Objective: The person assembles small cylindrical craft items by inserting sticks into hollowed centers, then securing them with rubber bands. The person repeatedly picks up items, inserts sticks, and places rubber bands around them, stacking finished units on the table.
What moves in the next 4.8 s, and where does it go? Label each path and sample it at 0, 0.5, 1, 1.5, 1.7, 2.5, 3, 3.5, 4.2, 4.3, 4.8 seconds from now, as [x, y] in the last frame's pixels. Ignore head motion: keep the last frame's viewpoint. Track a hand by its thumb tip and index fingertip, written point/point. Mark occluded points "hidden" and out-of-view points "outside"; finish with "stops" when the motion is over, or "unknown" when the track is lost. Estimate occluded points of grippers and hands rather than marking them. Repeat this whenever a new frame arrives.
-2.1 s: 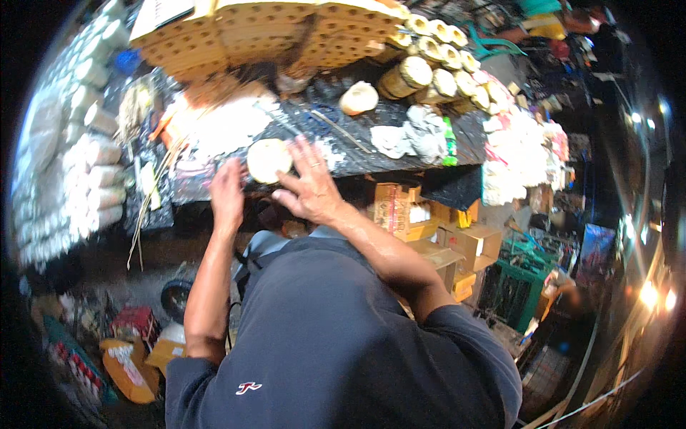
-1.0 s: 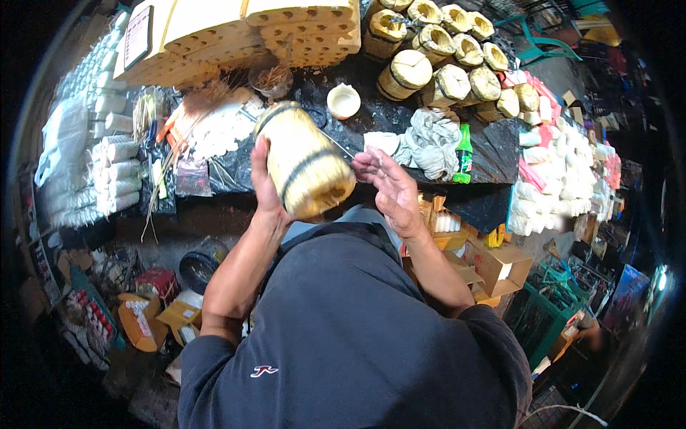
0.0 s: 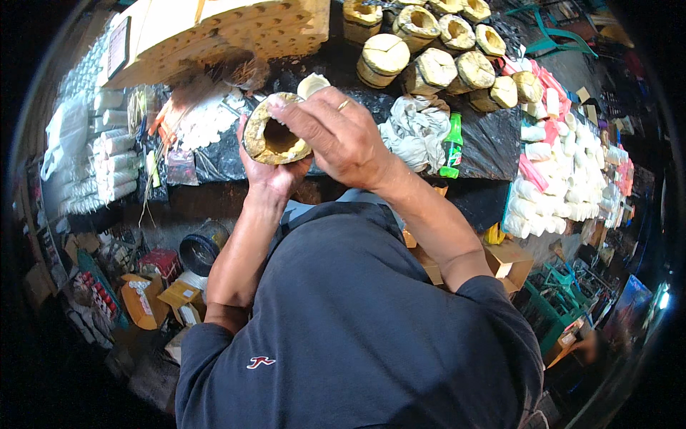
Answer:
yellow banded cylindrical mold: [279, 131] [241, 151] [235, 151] [238, 153] [238, 153] [224, 154] [279, 120] [377, 54] stops
yellow banded cylindrical mold: [382, 60] [382, 60] [382, 60] [382, 60] [382, 60] [381, 60] [390, 86] [455, 167] [417, 156] [405, 159] [235, 157]
left hand: [240, 118]/[275, 103] [221, 144]/[242, 128] [221, 150]/[239, 139] [212, 172]/[229, 182] [207, 179]/[207, 190] [227, 169]/[201, 137] [285, 146]/[248, 79] [385, 76]/[372, 31] [349, 150]/[339, 95] [330, 178]/[322, 119] [238, 204]/[223, 184]
right hand: [301, 135]/[270, 105] [237, 149]/[203, 131] [253, 148]/[249, 130] [303, 155]/[309, 154] [311, 164]/[314, 144] [374, 84]/[405, 48] [384, 105]/[421, 51] [442, 189]/[507, 149] [437, 182]/[485, 133] [442, 176]/[457, 125] [247, 174]/[264, 105]

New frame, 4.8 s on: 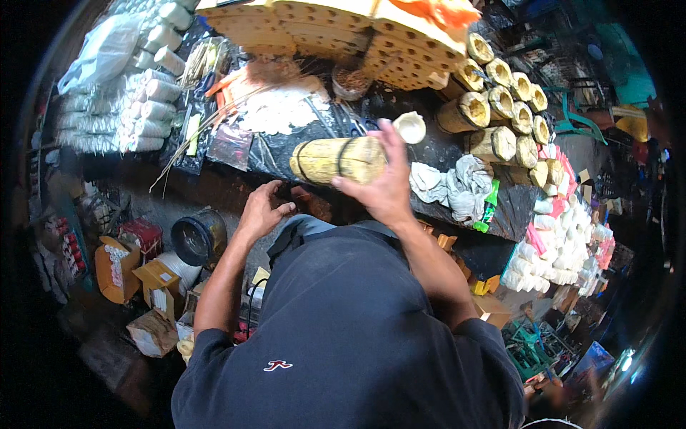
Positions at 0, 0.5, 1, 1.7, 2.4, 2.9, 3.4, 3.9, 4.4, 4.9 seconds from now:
yellow banded cylindrical mold: [339, 161] [318, 150] [313, 141] [315, 140] [315, 140] [315, 140] [317, 139] [322, 139] stops
thin white wick stick: [389, 169] [389, 169] [389, 169] [389, 169] [380, 161] [369, 168] [366, 136] [350, 134] [326, 143] [345, 166]
left hand: [292, 206]/[279, 180] [315, 179]/[308, 138] [253, 137]/[250, 126] [274, 163]/[279, 153] [322, 209]/[317, 195] [330, 198]/[329, 195] [308, 162]/[300, 132] [322, 160]/[315, 121] stops
right hand: [341, 182]/[385, 125] [313, 163]/[336, 120] [315, 157]/[347, 124] [382, 218]/[397, 205] [386, 192]/[386, 189] [348, 186]/[347, 180] [339, 142]/[341, 137] [332, 137]/[335, 132] [330, 144]/[332, 137] [326, 145]/[328, 137]

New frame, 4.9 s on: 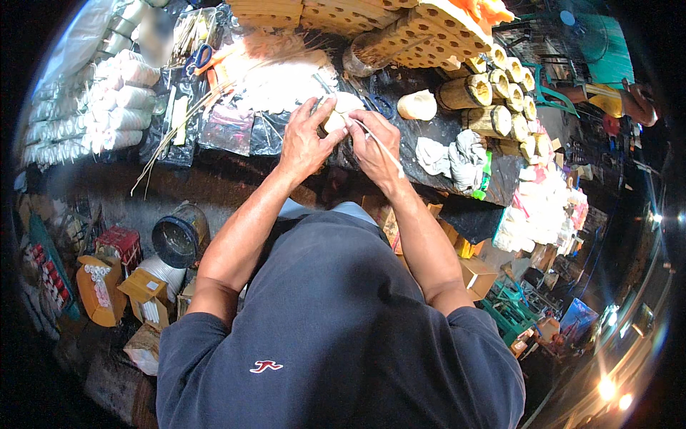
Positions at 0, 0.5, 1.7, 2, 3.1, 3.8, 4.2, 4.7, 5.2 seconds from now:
yellow banded cylindrical mold: [341, 114] [341, 114] [337, 114] [339, 114] [341, 116] [341, 116] [336, 109] [307, 123] [335, 139]
thin white wick stick: [377, 144] [362, 125] [352, 117] [353, 112] [396, 138] [340, 177] [373, 158] [448, 167] [395, 184]
left hand: [342, 133]/[331, 97] [343, 136]/[331, 100] [344, 136]/[330, 102] [346, 137]/[331, 100] [356, 168]/[364, 151] [334, 161]/[324, 128] [345, 126]/[323, 92] [293, 114]/[322, 113] [300, 117]/[329, 111]
right hand: [349, 122]/[351, 113] [347, 122]/[349, 115] [350, 118]/[350, 112] [349, 116]/[353, 109] [426, 122]/[434, 109] [361, 179]/[358, 161] [389, 169]/[390, 164] [455, 208]/[460, 187] [384, 173]/[391, 165]

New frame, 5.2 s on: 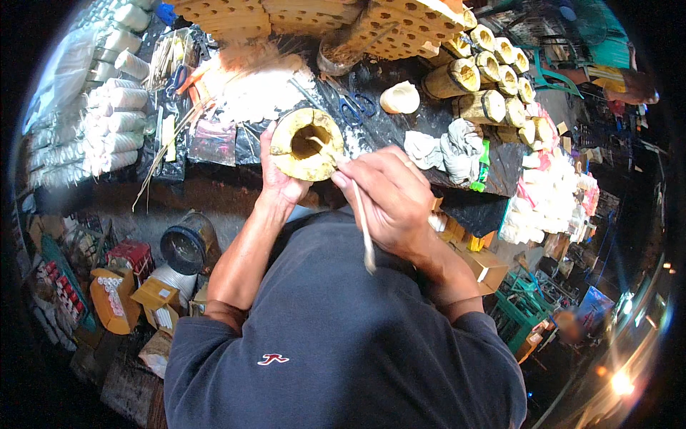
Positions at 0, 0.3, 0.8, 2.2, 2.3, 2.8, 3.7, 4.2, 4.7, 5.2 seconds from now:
yellow banded cylindrical mold: [307, 144] [308, 148] [309, 146] [310, 152] [308, 152] [307, 147] [311, 144] [335, 136] [339, 134] [324, 136]
thin white wick stick: [352, 188] [340, 175] [348, 165] hidden hidden hidden hidden hidden hidden hidden
left hand: [272, 125]/[301, 116] [271, 126]/[307, 119] [271, 125]/[304, 119] [273, 132]/[304, 125] [273, 132]/[303, 126] [276, 129]/[306, 121] [278, 123]/[311, 117] [296, 124]/[292, 113] [344, 155]/[292, 112] [342, 168]/[302, 125]
right hand: [343, 177]/[344, 169] [336, 167]/[336, 160] [347, 169]/[349, 158] [335, 175]/[341, 167] [335, 174]/[341, 165] [341, 173]/[341, 155] [332, 176]/[337, 163] [378, 160]/[380, 151] [378, 146]/[375, 129] [349, 151]/[350, 136]

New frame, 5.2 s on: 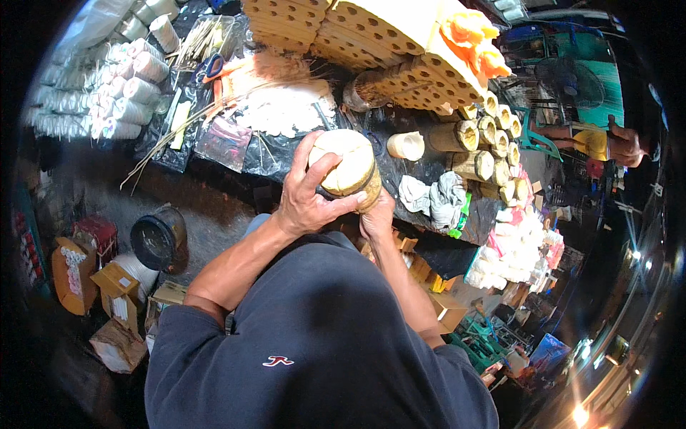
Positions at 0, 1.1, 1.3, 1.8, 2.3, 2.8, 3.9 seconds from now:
yellow banded cylindrical mold: [345, 167] [323, 163] [325, 162] [324, 150] [319, 148] stops
left hand: [359, 200]/[340, 155] [317, 190]/[323, 150] [316, 187]/[324, 143] [321, 179]/[329, 153] [319, 170]/[322, 151] [318, 171]/[323, 153] [317, 172]/[330, 158]
right hand: [357, 184]/[359, 170] [333, 166]/[339, 153] [335, 164]/[341, 151] [333, 156]/[334, 147] [400, 166]/[409, 150] [394, 162]/[398, 151] [348, 163]/[330, 149]

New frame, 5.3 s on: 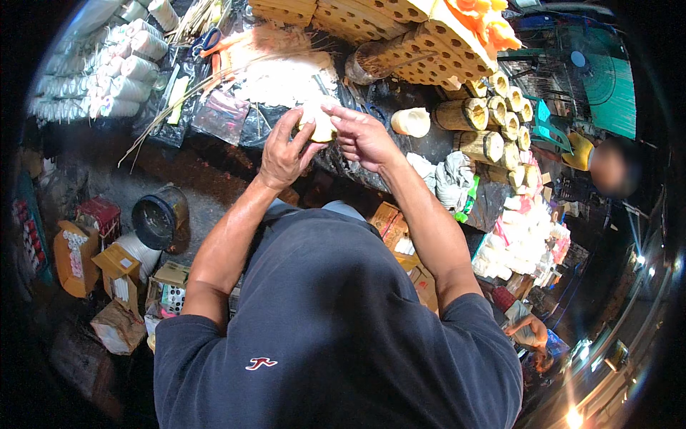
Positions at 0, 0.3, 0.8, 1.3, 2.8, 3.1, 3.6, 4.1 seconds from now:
yellow banded cylindrical mold: [318, 120] [322, 119] [321, 119] [319, 117] [310, 130] [326, 157] [323, 154] [323, 151]
left hand: [317, 145]/[314, 122] [320, 147]/[313, 124] [318, 144]/[305, 110] [311, 140]/[299, 104] [287, 108]/[284, 99] [299, 135]/[323, 134] [294, 140]/[306, 144] [301, 149]/[300, 131]
right hand: [333, 121]/[320, 113] [334, 149]/[339, 119] [323, 168]/[329, 134] [311, 150]/[322, 122] [353, 194]/[371, 161] [316, 198]/[383, 132] [314, 181]/[364, 123] [313, 175]/[357, 119]

